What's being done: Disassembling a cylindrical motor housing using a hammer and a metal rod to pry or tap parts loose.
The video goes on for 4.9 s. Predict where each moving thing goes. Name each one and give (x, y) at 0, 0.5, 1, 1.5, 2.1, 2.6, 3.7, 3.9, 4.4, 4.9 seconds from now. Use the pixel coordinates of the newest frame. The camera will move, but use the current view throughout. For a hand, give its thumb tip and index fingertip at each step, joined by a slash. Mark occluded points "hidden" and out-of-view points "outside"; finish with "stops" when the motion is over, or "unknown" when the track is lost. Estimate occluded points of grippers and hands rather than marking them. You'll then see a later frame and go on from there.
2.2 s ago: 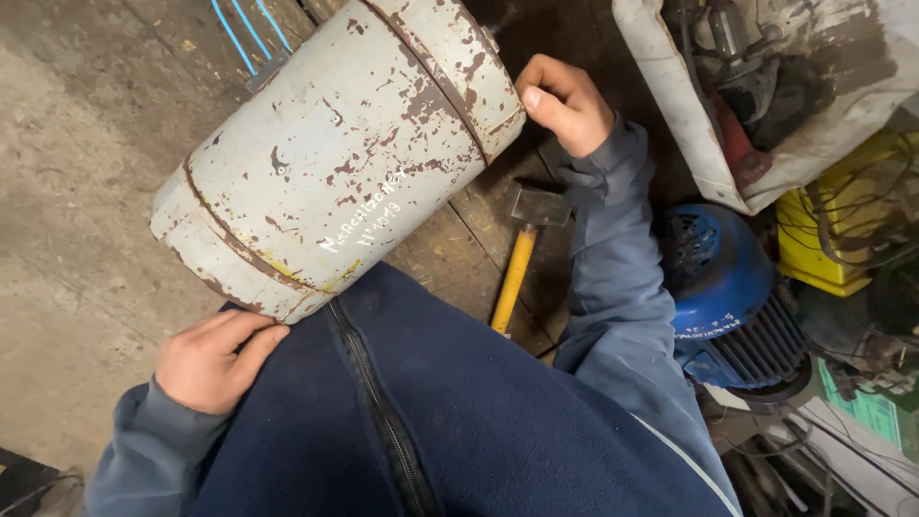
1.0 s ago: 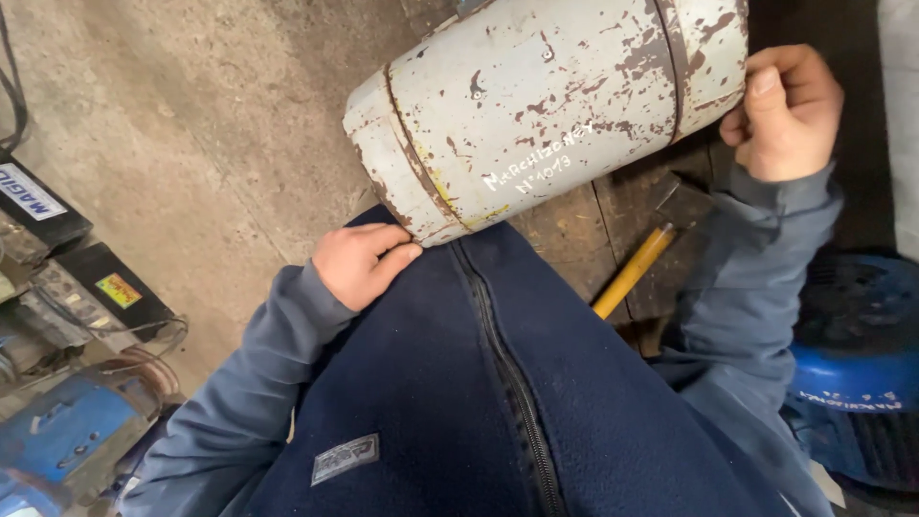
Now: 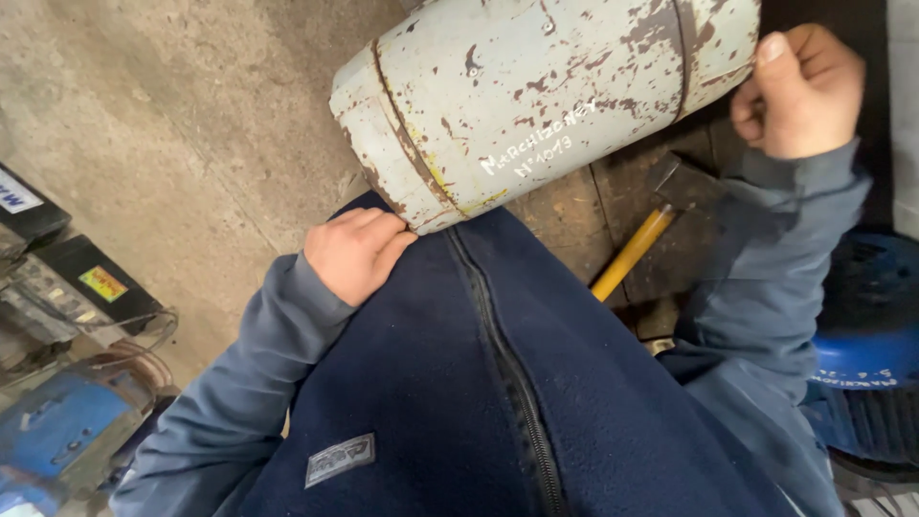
grey cylindrical motor housing: (546, 95) (513, 90) (520, 87) (527, 78) (541, 65) (528, 88) (512, 123) (509, 126) (469, 150) (452, 160)
left hand: (412, 235)/(399, 231) (396, 237)/(398, 241) (404, 239)/(400, 233) (404, 235)/(405, 226) (400, 227)/(401, 222) (408, 230)/(397, 226) (383, 197)/(408, 107) (385, 194)/(409, 108) (379, 205)/(392, 88) (362, 191)/(341, 80)
right hand: (774, 48)/(766, 89) (777, 38)/(741, 62) (749, 28)/(726, 71) (744, 34)/(728, 92) (730, 22)/(706, 65) unknown

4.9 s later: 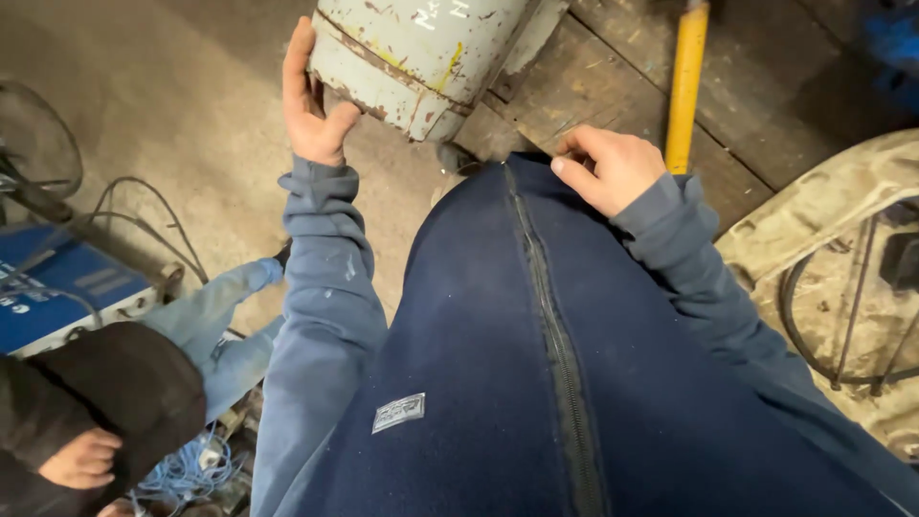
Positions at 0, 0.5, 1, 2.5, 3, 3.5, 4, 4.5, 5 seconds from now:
grey cylindrical motor housing: (424, 50) (423, 36) (413, 19) (395, 43) (385, 61) (379, 52) (380, 50) (375, 35) (373, 37)
hammer with yellow handle: (686, 83) (686, 83) (686, 83) (591, 223) (423, 192) (434, 164) (432, 173) (431, 192) (437, 177)
left hand: (353, 108)/(304, 28) (324, 84)/(317, 1) (318, 77)/outside (312, 24)/outside (319, 27)/outside (315, 20)/outside (317, 16)/outside (311, 8)/outside (306, 7)/outside
right hand: (559, 163)/(567, 149) (558, 147)/(575, 138) (491, 172)/(511, 165) (539, 210)/(566, 202) (359, 181)/(368, 156) (358, 160)/(371, 138) (363, 160)/(379, 138) (363, 177)/(379, 162) (364, 173)/(377, 150)

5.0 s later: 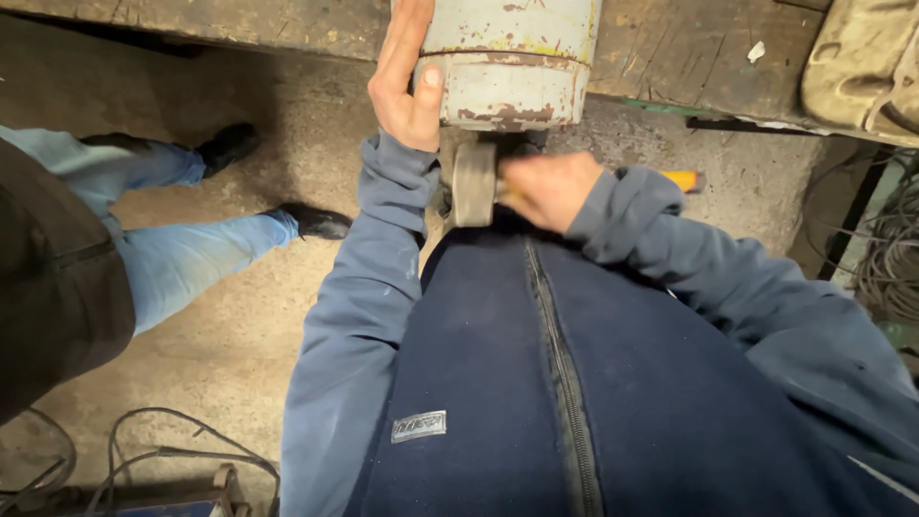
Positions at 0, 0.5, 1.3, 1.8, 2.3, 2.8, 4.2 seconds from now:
grey cylindrical motor housing: (511, 57) (512, 65) (510, 67) (512, 78) (512, 78) (510, 75) outside
hammer with yellow handle: (538, 184) (535, 181) (531, 187) (530, 203) (537, 172) (535, 183) outside
left hand: (435, 66)/outside (435, 64)/(424, 5) (434, 64)/(426, 10) (430, 61)/(424, 19) (428, 64)/(422, 23) (428, 63)/(423, 17) (430, 50)/(396, 20)
right hand: (507, 211)/(507, 182) (505, 195)/(505, 163) (502, 202)/(505, 174) (500, 219)/(498, 189) (505, 196)/(510, 170) (504, 198)/(508, 168) outside

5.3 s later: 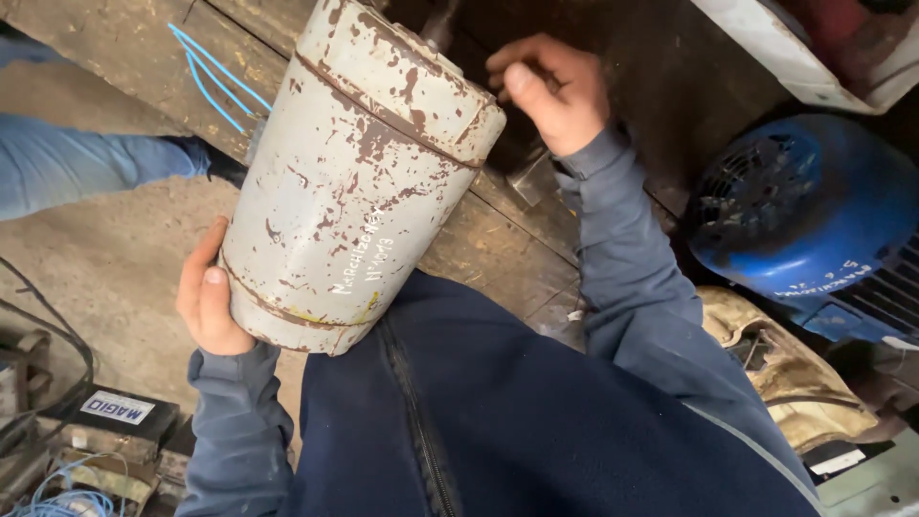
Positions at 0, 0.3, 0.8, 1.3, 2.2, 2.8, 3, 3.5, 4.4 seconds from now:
grey cylindrical motor housing: (359, 180) (350, 188) (408, 186) (413, 180) (407, 166) (401, 169) (363, 238) stops
left hand: (214, 270)/(221, 227) (198, 319)/(209, 294) (329, 365)/(340, 365) (338, 362)/(329, 360) (338, 360)/(333, 358) (340, 361)/(323, 367) (336, 362)/(322, 362) (374, 403)/(378, 385) (513, 455)/(524, 438)
right hand: (510, 70)/(500, 64) (482, 92)/(496, 88) (542, 61)/(550, 82) (551, 46)/(552, 65) (533, 39)/(558, 72) (531, 47)/(561, 98) (576, 158)/(585, 201) (556, 462)/(565, 454) (696, 391)/(701, 385)

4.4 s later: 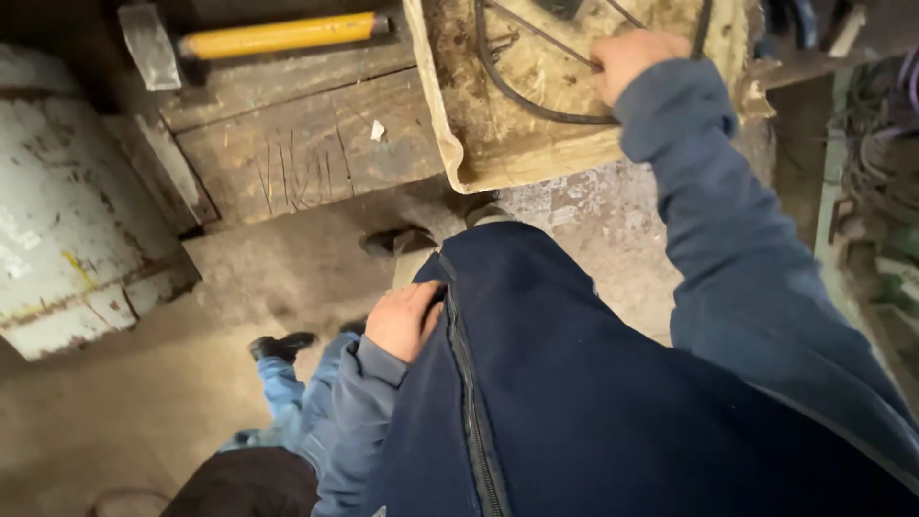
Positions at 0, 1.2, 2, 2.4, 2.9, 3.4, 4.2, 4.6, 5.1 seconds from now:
long thin metal rod: (553, 40) (365, 249) (348, 284) (311, 331) (210, 431) (66, 507) outside outside outside
left hand: (440, 306)/(439, 284) (377, 253)/(366, 227) (359, 279)/(361, 266) (350, 308)/(348, 298) (203, 440)/(212, 420) (66, 496)/(36, 484) outside outside outside
right hand: (598, 71)/(602, 60) (528, 219)/(519, 228) (499, 228)/(491, 213) (469, 247)/(462, 236) (348, 298)/(341, 288) (238, 196)/(247, 180) (234, 186)/(248, 168) (42, 400)/(71, 381) (126, 479)/(131, 466)

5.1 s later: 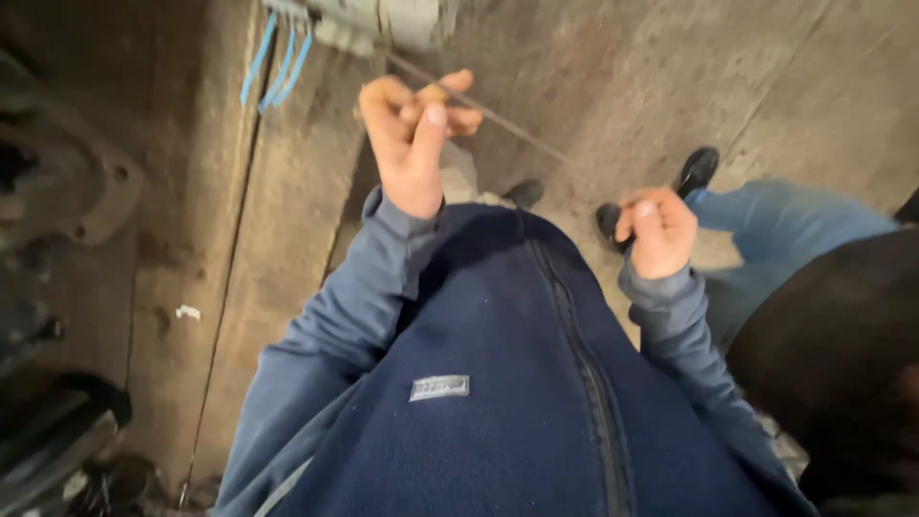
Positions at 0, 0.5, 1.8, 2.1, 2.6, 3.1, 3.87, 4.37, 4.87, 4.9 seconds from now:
grey cylindrical motor housing: (381, 22) (381, 22) (381, 22) (381, 22) (381, 22) (381, 22) (382, 7) (375, 9) (367, 11) (364, 11)
long thin metal rod: (485, 112) (584, 83) (547, 47) (509, 29) (505, 28) (488, 25) (496, 30) (493, 30) (486, 25) (485, 25)
left hand: (444, 113)/(418, 91) (462, 40)/(486, 22) (456, 26)/(489, 13) (464, 24)/(494, 5) (461, 17)/(498, 9) outside outside unknown
right hand: (634, 204)/(621, 203) (723, 150)/(704, 151) (657, 82)/(646, 93) (565, 48)/(558, 59) (546, 54)/(557, 32) (503, 40)/(511, 32) (512, 42)/(517, 46) (508, 40)/(514, 48) (503, 33)/(511, 35) (503, 33)/(511, 35)

